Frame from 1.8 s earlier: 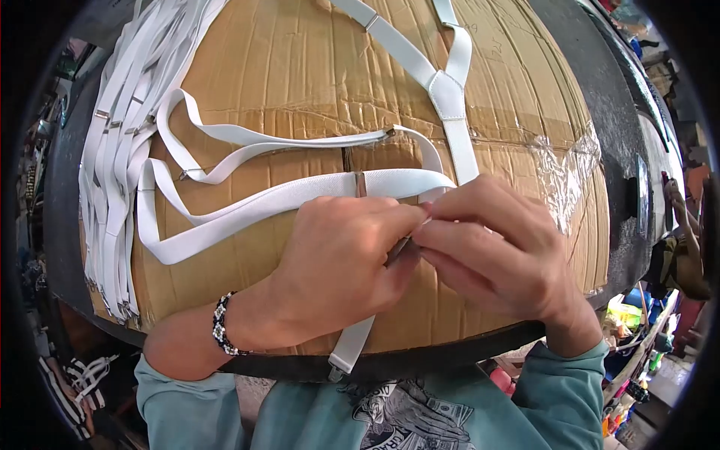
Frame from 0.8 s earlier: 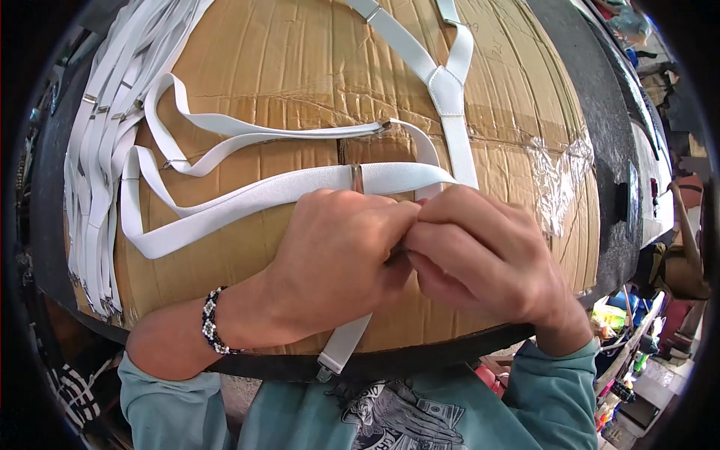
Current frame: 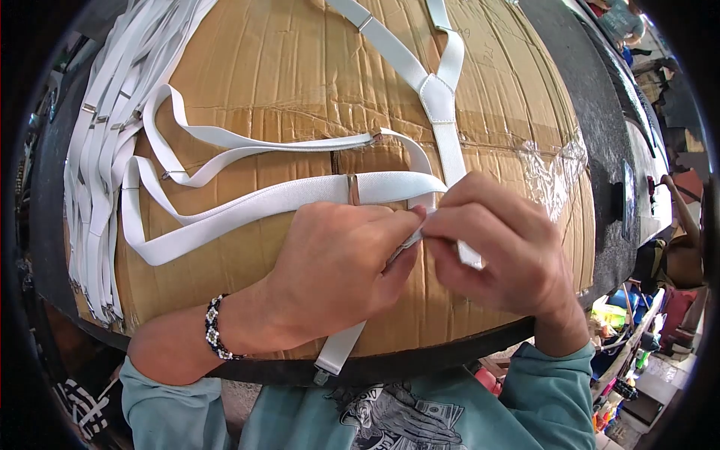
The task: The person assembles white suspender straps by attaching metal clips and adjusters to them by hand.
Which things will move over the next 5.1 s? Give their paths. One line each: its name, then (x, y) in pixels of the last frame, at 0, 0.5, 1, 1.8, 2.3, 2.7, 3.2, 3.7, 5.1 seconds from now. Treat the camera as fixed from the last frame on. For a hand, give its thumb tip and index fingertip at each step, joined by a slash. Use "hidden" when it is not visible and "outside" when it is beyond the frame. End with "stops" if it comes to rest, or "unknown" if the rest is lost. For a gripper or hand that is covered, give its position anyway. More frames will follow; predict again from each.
white Y-shaped suspenders: (352, 189) (352, 189) (353, 188) (351, 187) (351, 189) (352, 188) (351, 188) (347, 182) (407, 214)
small brown rubbing block: (398, 251) (404, 246) (396, 256) (442, 231) (397, 252) (433, 231) (480, 201) (525, 171) (486, 237)
left hand: (408, 252)/(407, 236) (405, 255)/(406, 236) (408, 253)/(405, 239) (404, 243)/(411, 229) (405, 257)/(410, 236) (407, 252)/(405, 236) (406, 254)/(410, 233) (398, 237)/(417, 209) (396, 306)/(417, 287)
right hand: (441, 241)/(436, 228) (439, 250)/(435, 239) (433, 256)/(427, 244) (451, 235)/(447, 225) (431, 246)/(428, 236) (436, 247)/(432, 235) (440, 247)/(438, 233) (523, 173)/(527, 153) (428, 227)/(447, 236)

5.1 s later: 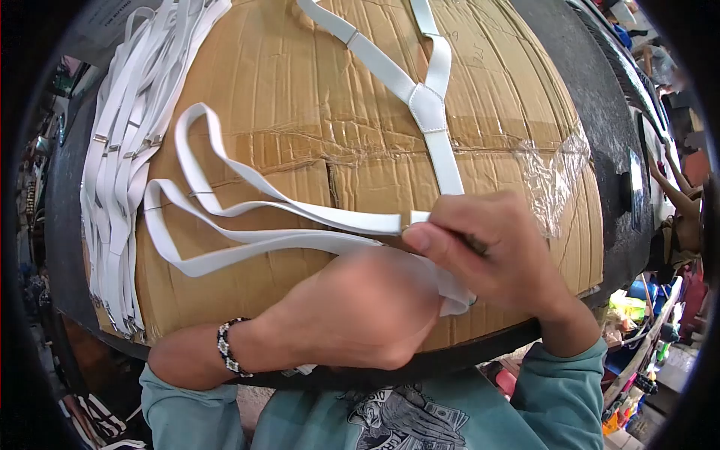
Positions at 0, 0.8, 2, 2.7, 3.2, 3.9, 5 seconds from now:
white Y-shaped suspenders: (399, 224) (236, 248) (276, 125) (363, 158) (359, 201) (415, 197) (362, 245)
small brown rubbing block: (475, 243) hidden hidden (538, 262) hidden hidden (354, 207)
left hand: (396, 312)/(415, 293) (412, 305)/(431, 279) (174, 134)/(167, 78) (259, 178)/(278, 125) (287, 210)/(294, 209) (338, 236)/(319, 214) (330, 274)/(326, 241)
right hand: (416, 237)/(438, 243) (253, 253)/(265, 208) (495, 265)/(448, 275) (459, 271)/(475, 252) (383, 250)/(329, 203) (382, 273)/(355, 239) (367, 227)/(341, 187)

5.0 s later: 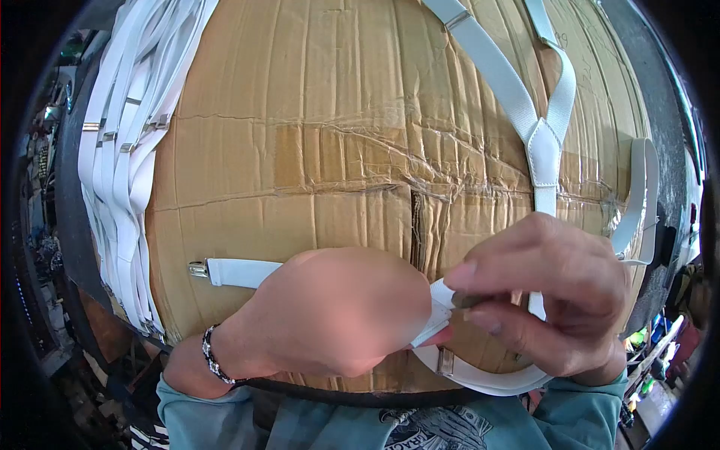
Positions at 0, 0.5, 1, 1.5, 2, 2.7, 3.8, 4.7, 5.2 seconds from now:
small brown rubbing block: (467, 299) (417, 347) hidden hidden hidden hidden hidden hidden (485, 291)
left hand: (397, 322)/(401, 292) (401, 327)/(392, 311) (379, 331)/(402, 302) (380, 333)/(398, 302) (388, 333)/(400, 300) (412, 329)/(395, 303) (394, 322)/(391, 310) (399, 320)/(394, 303) (416, 333)/(410, 293)
right hand: (472, 317)/(460, 277) (441, 350)/(431, 345) (469, 325)/(467, 315) (472, 310)/(469, 302) (477, 305)/(471, 301) (479, 292)/(477, 283) (468, 328)/(465, 310) (466, 329)/(464, 319) (489, 292)/(495, 271)

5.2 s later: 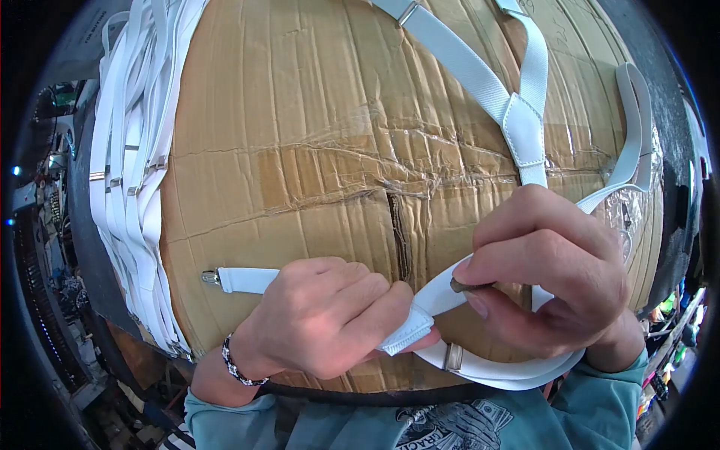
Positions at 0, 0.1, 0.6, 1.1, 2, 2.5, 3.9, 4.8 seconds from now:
small brown rubbing block: (464, 286) (462, 286) (441, 324) hidden hidden hidden (465, 304) (449, 315)
left hand: (413, 331)/(399, 293) (414, 331)/(402, 290) (364, 337)/(396, 294) (388, 319)/(396, 298) (394, 322)/(393, 304) (373, 327)/(396, 296) (422, 344)/(403, 296) (417, 343)/(410, 287)
right hand: (473, 286)/(467, 265) (473, 288)/(469, 269) (446, 321)/(449, 306) (454, 335)/(441, 329) (451, 328)/(448, 315) (457, 322)/(445, 316) (474, 300)/(476, 290) (451, 318)/(460, 305)

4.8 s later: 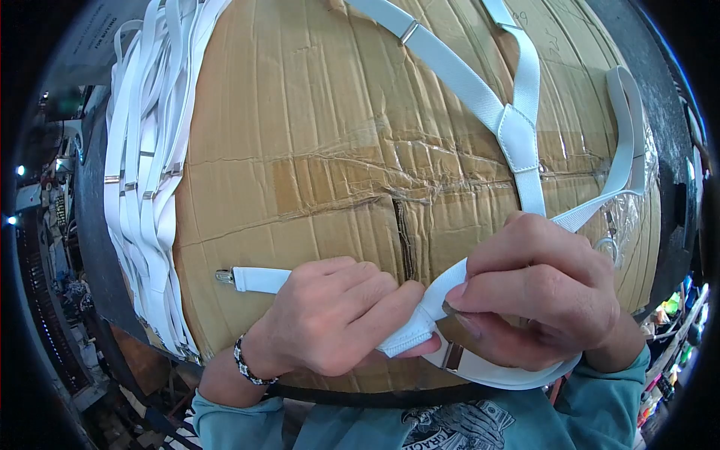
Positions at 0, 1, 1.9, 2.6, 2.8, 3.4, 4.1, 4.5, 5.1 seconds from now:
white Y-shaped suspenders: (443, 286) (436, 269) (454, 245) (460, 239) (457, 242) (459, 234) (461, 230) stops
small brown rubbing block: (451, 307) (467, 248) (414, 336) (447, 323) (416, 342) (442, 324) (413, 338) (436, 317) (414, 326)
left hand: (423, 340)/(415, 286) (366, 298)/(419, 265) (414, 316)/(409, 305) (404, 313)/(418, 293) (415, 315)/(406, 301) (399, 309)/(423, 285) (414, 315)/(416, 286) (413, 314)/(420, 286) (410, 313)/(421, 280)
right hand: (453, 312)/(461, 295) (475, 259)/(468, 237) (435, 330)/(411, 337) (460, 317)/(438, 325) (442, 332)/(434, 337) (462, 320)/(465, 322) (438, 330)/(427, 338) (456, 313)/(450, 325) (439, 323)/(433, 334)

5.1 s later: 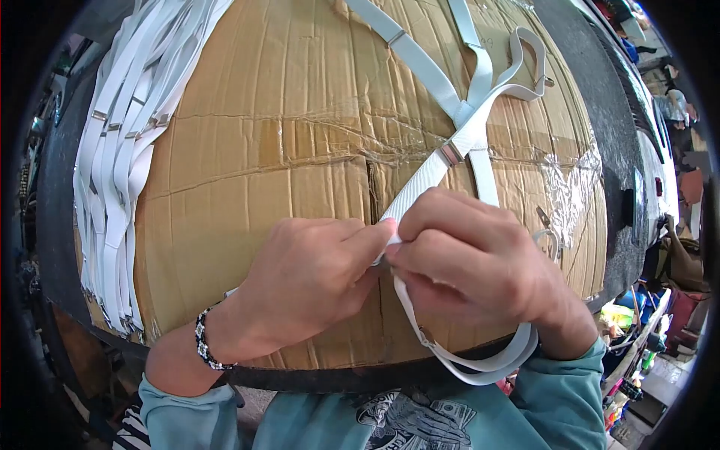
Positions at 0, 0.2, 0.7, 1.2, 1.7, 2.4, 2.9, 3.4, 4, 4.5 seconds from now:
white Y-shaped suspenders: (424, 181) (423, 182) (425, 182) (426, 179) (426, 180) (427, 196) (413, 215) (412, 214) (418, 187) (417, 182)
small brown rubbing block: (386, 260) (415, 245) (414, 249) (433, 223) (417, 245) (464, 171) (447, 187) (445, 188) (437, 218) (389, 255)
left hand: (376, 266)/(388, 229) (377, 267)/(388, 232) (375, 266)/(391, 231) (367, 263)/(396, 228) (366, 272)/(399, 224) (360, 277)/(405, 228) (354, 292)/(394, 239) (360, 289)/(396, 239) (366, 267)/(388, 217) (374, 271)/(381, 228)
right hand: (408, 265)/(408, 258) (437, 255)/(435, 239) (432, 253)/(433, 247) (445, 229)/(442, 220) (433, 244)/(442, 243) (470, 189)/(456, 156) (452, 203)/(440, 170) (447, 205)/(436, 163) (436, 231)/(435, 193) (408, 255)/(408, 247)

